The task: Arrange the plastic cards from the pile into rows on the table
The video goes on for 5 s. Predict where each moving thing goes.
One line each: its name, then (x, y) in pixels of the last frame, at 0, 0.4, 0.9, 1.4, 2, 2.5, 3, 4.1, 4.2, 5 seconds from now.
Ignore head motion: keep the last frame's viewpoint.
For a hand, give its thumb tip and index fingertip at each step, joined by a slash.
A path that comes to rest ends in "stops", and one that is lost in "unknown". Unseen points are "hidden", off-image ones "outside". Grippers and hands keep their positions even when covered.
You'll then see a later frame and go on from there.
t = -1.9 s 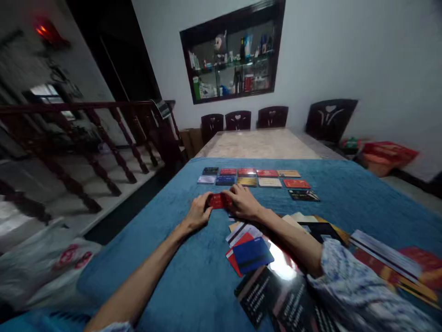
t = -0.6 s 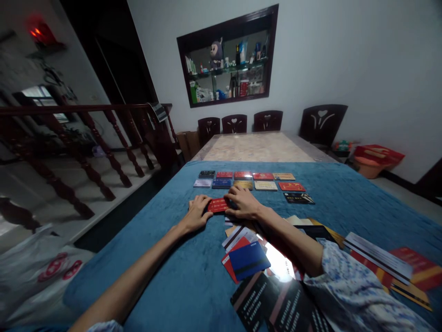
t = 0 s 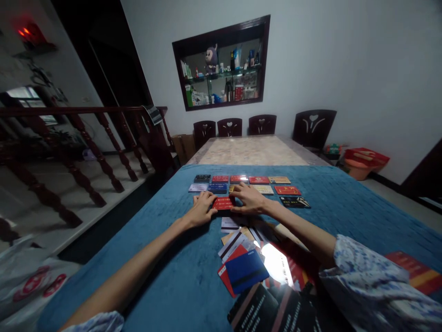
red card with white lettering: (223, 204) (231, 194) (235, 186) (239, 181) stops
left hand: (215, 210)/(220, 200) (222, 200)/(227, 192) (228, 191)/(231, 184) (232, 186)/(234, 181) (233, 181)/(235, 178) (232, 182)/(234, 179) (232, 182)/(233, 179) (234, 186)/(240, 183) (234, 188)/(240, 186) (224, 217)/(231, 218)
right hand: (231, 211)/(231, 200) (239, 200)/(240, 194) (242, 192)/(243, 187) (245, 186)/(245, 182) (245, 181)/(244, 178) (246, 182)/(244, 179) (246, 182)/(242, 178) (250, 183)/(245, 178) (251, 184)/(246, 181) (237, 213)/(234, 213)

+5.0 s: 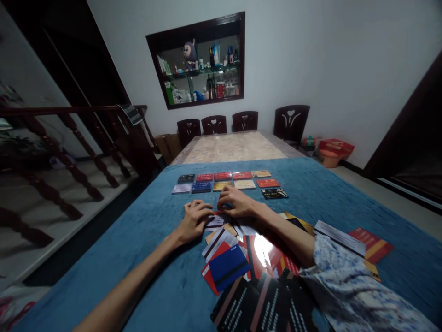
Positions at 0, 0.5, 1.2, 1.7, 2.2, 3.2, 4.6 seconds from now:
pale lavender card: (215, 222) (218, 220) (213, 218) (213, 215) (209, 209) (212, 207) (201, 204)
left hand: (208, 217)/(216, 217) (207, 223)/(219, 221) (208, 224)/(213, 214) (204, 212)/(207, 214) (198, 211)/(206, 205) (202, 212)/(206, 200) (193, 212)/(198, 199)
right hand: (221, 211)/(218, 211) (221, 213)/(219, 215) (219, 221)/(217, 213) (220, 212)/(217, 212) (223, 207)/(212, 200) (221, 210)/(213, 198) (210, 210)/(207, 199)

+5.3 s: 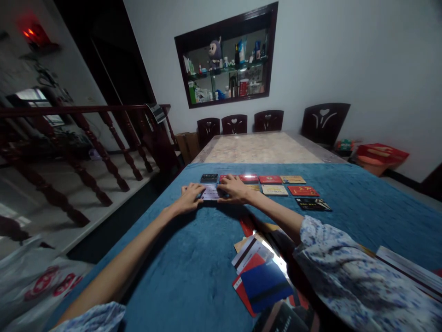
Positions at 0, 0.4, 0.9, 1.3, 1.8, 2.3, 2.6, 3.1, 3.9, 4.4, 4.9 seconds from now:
red card with black stripe: (247, 227) (247, 227) (247, 227) (247, 227) (247, 227) (247, 227) (247, 227) (247, 227) (242, 223) (237, 219) (235, 220)
left hand: (201, 201)/(208, 190) (196, 193)/(204, 184) (194, 192)/(202, 187) (195, 192)/(201, 190) (195, 193)/(203, 188) (194, 193)/(201, 187) (201, 201)/(209, 196) (230, 228)/(248, 224) (222, 221)/(238, 213) (236, 230)/(232, 227) (230, 230)/(229, 228)
right hand: (218, 202)/(219, 192) (212, 195)/(214, 187) (210, 193)/(213, 187) (212, 194)/(214, 189) (211, 194)/(214, 188) (217, 189)/(216, 184) (227, 190)/(224, 187) (245, 201)/(241, 201) (254, 218)/(237, 213) (242, 224)/(242, 215) (247, 222)/(237, 218)

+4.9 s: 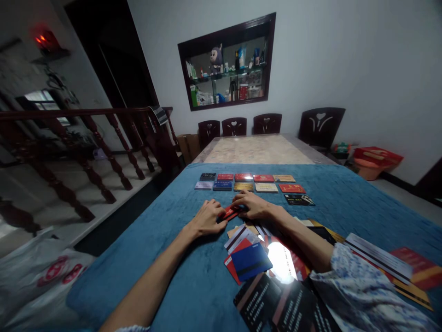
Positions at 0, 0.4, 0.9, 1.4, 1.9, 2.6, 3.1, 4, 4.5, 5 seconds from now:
red card with black stripe: (230, 213) (228, 211) (225, 206) (225, 205) (226, 204) (227, 204) (226, 205) (227, 203) (225, 186) (225, 177)
left hand: (225, 222)/(224, 220) (222, 218)/(223, 219) (214, 207)/(221, 205) (214, 208)/(222, 202) (216, 212)/(221, 200) (218, 211)/(223, 196) (220, 212)/(222, 197) (218, 209)/(223, 202) (216, 192)/(221, 185) (216, 181)/(221, 177)
right hand: (241, 215)/(231, 211) (238, 212)/(233, 211) (236, 203)/(230, 203) (239, 206)/(229, 199) (238, 209)/(228, 197) (236, 212)/(230, 197) (235, 210)/(230, 197) (235, 210)/(233, 199) (232, 193)/(234, 187) (231, 182)/(232, 178)

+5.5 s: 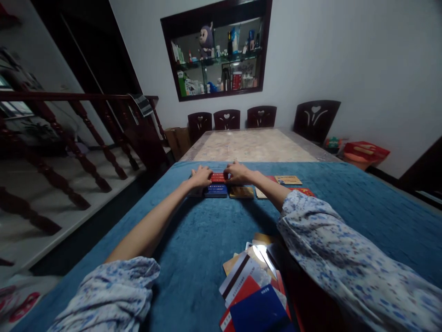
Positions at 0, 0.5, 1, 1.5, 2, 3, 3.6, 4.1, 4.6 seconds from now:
gold card with black stripe: hidden hidden hidden hidden hidden (304, 252) (304, 252) (318, 257) (319, 256)
right hand: (226, 183)/(226, 179) (225, 182)/(226, 179) (227, 183)/(226, 180) (228, 182)/(227, 180) (227, 183)/(226, 177) (257, 194)/(254, 195) (299, 218)/(294, 218) (334, 240)/(329, 240) (334, 248)/(322, 244)

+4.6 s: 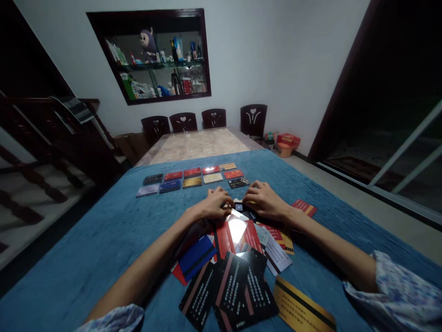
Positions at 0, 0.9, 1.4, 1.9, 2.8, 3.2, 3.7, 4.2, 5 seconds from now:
gold card with black stripe: (235, 210) (221, 200) (222, 198) (222, 197) (221, 193) (223, 193) (224, 192) (226, 192) (231, 190)
left hand: (231, 212)/(233, 212) (214, 196)/(217, 195) (214, 198)/(217, 199) (215, 193)/(216, 197) (210, 195)/(218, 191) (212, 199)/(218, 189) (214, 199)/(218, 189) (217, 202)/(220, 190) (224, 199)/(224, 190)
right hand: (245, 203)/(242, 204) (228, 206)/(225, 196) (229, 204)/(229, 200) (229, 193)/(229, 196) (232, 196)/(226, 189) (232, 197)/(225, 187) (233, 193)/(226, 185) (232, 200)/(227, 185) (240, 196)/(236, 186)

